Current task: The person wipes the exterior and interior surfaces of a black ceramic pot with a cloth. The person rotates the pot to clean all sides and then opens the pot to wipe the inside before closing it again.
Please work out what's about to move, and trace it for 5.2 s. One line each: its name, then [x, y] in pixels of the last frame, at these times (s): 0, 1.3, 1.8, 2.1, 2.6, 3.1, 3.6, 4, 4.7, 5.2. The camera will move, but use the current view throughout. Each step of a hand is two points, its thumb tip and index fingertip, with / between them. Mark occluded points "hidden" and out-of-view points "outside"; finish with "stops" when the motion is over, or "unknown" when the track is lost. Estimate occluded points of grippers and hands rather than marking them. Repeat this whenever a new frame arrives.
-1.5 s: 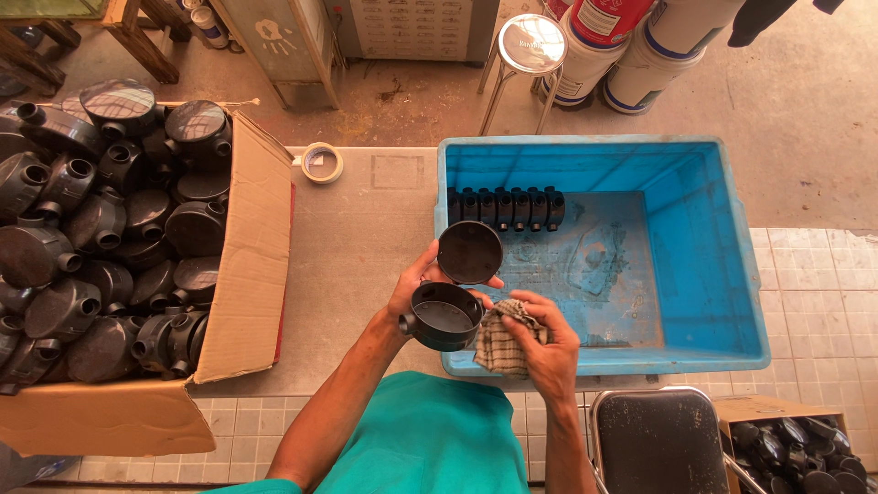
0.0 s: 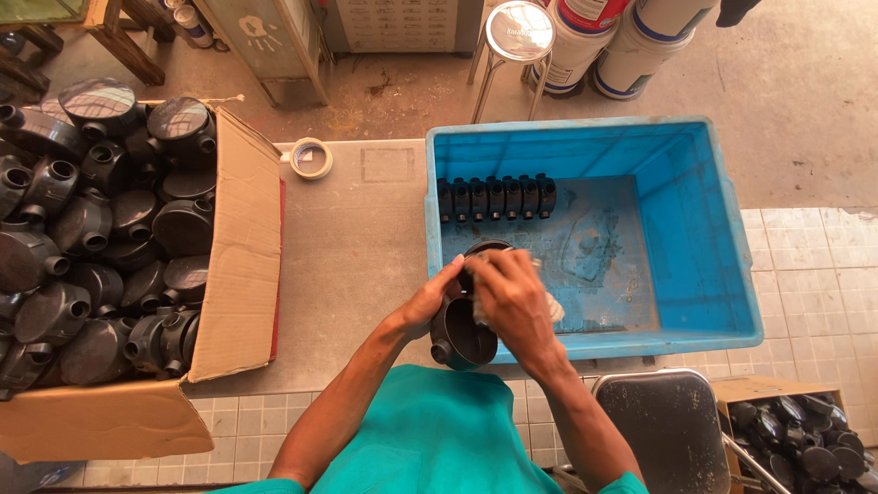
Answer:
striped cloth: [539, 299] [549, 307] [509, 293] [526, 287] [532, 296] [514, 308] [518, 306] [552, 306] [523, 307] [521, 303]
left hand: [464, 271]/[490, 294] [462, 253]/[495, 267] [446, 266]/[484, 265] [458, 266]/[496, 273] [471, 262]/[496, 247] [463, 262]/[500, 268] [465, 258]/[506, 290] [467, 260]/[488, 249] [456, 249]/[486, 287] [464, 247]/[502, 275]
right hand: [479, 279]/[468, 271] [498, 300]/[477, 298] [514, 275]/[510, 263] [495, 263]/[488, 257] [510, 276]/[508, 270] [504, 284]/[498, 285] [497, 281]/[497, 278] [483, 295]/[488, 296] [478, 289]/[472, 289] [478, 288]/[468, 288]

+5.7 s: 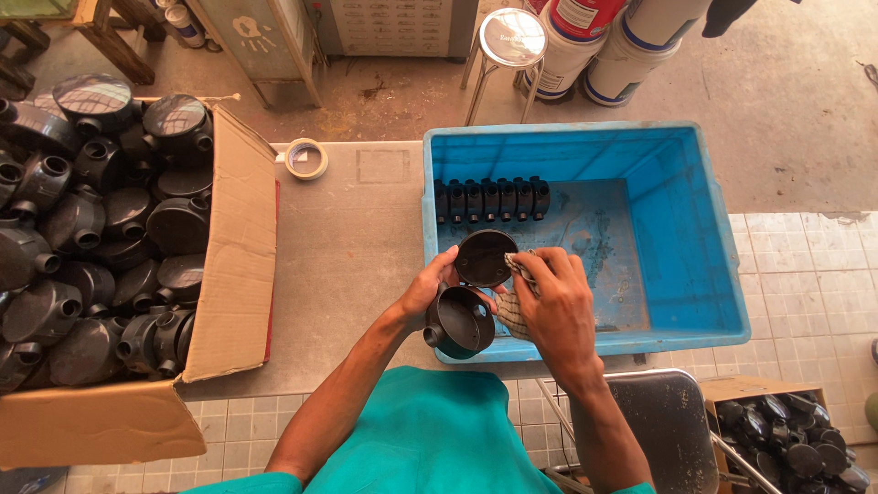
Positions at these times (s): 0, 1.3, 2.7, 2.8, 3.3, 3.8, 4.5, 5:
striped cloth: [514, 301] [526, 253] [507, 284] [504, 284] [494, 282] [526, 295] [488, 268] [484, 274]
left hand: [456, 253]/[500, 263] [462, 249]/[489, 234] [447, 250]/[479, 240] [446, 248]/[478, 240] [458, 243]/[481, 290] [458, 244]/[486, 282] [459, 233]/[487, 276] [464, 231]/[492, 265]
right hand: [520, 280]/[515, 270] [515, 250]/[510, 237] [493, 296]/[484, 273] [492, 294]/[480, 275] [490, 294]/[480, 274] [500, 309]/[502, 296] [482, 280]/[475, 259] [480, 285]/[471, 271]

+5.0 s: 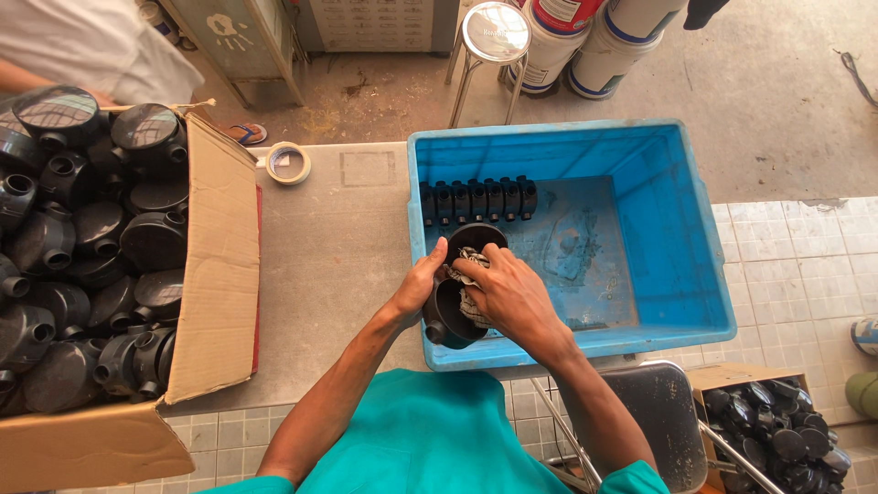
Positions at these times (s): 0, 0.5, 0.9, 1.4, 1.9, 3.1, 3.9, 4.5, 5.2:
striped cloth: [473, 281] [502, 274] [494, 271] [491, 268] [502, 255] [493, 269] [487, 293] [485, 295] [517, 291]
left hand: [452, 239]/[481, 272] [429, 233]/[477, 260] [440, 238]/[479, 254] [434, 242]/[472, 249] [445, 254]/[484, 267] [463, 251]/[491, 275] [456, 255]/[479, 284] [456, 255]/[485, 283] [442, 250]/[480, 272]
right hand: [470, 293]/[460, 278] [502, 280]/[490, 258] [487, 290]/[480, 270] [486, 286]/[477, 275] [487, 259]/[485, 242] [482, 275]/[482, 254] [474, 305]/[468, 292] [480, 308]/[475, 294] [520, 299]/[509, 272]

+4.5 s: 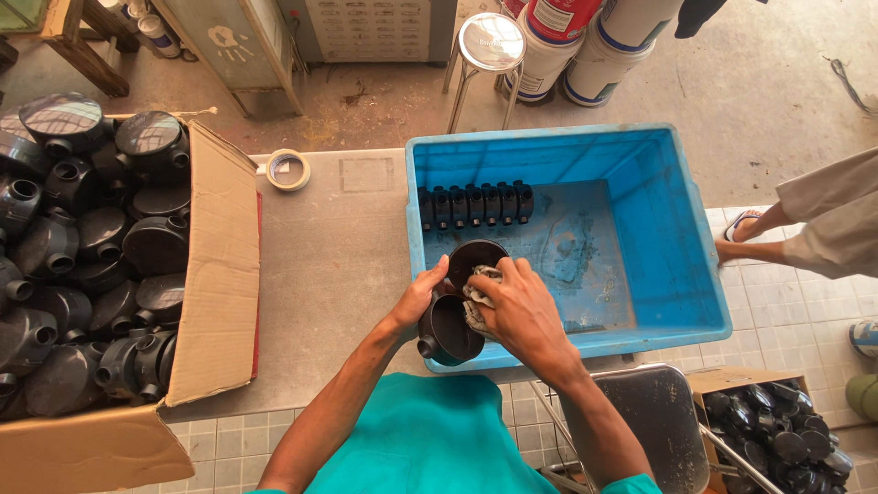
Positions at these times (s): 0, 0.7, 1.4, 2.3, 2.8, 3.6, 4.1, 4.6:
striped cloth: [483, 296] [515, 291] [535, 306] [500, 294] [488, 299] [488, 303] [519, 283] [519, 277]
left hand: [454, 256]/[483, 284] [440, 252]/[478, 273] [452, 266]/[482, 284] [437, 259]/[473, 270] [443, 267]/[469, 288] [438, 257]/[474, 273] [427, 263]/[472, 287] [432, 265]/[476, 290]
right hand: [478, 309]/[473, 295] [517, 299]/[507, 272] [490, 303]/[485, 296] [499, 305]/[489, 295] [477, 299]/[468, 295] [483, 308]/[470, 298] [515, 287]/[498, 266] [513, 282]/[502, 260]

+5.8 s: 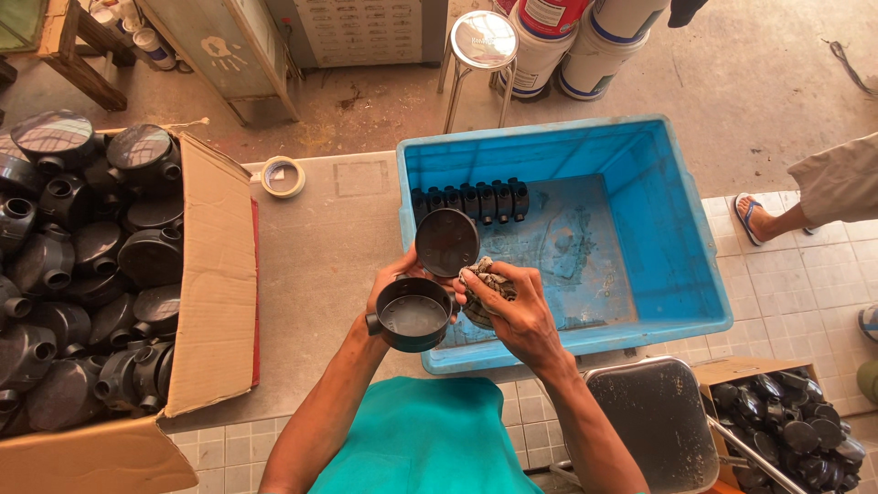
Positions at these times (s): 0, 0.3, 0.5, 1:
black round pot with hinged lid: [427, 284] [428, 286] [431, 291] [439, 312]
striped cloth: [486, 291] [489, 283] [494, 282] [508, 281]
left hand: [415, 252]/[454, 267] [423, 253]/[460, 272] [425, 257]/[463, 278] [428, 271]/[466, 290]
right hand: [486, 299]/[469, 285] [495, 290]/[482, 274] [499, 289]/[485, 271] [506, 285]/[494, 266]

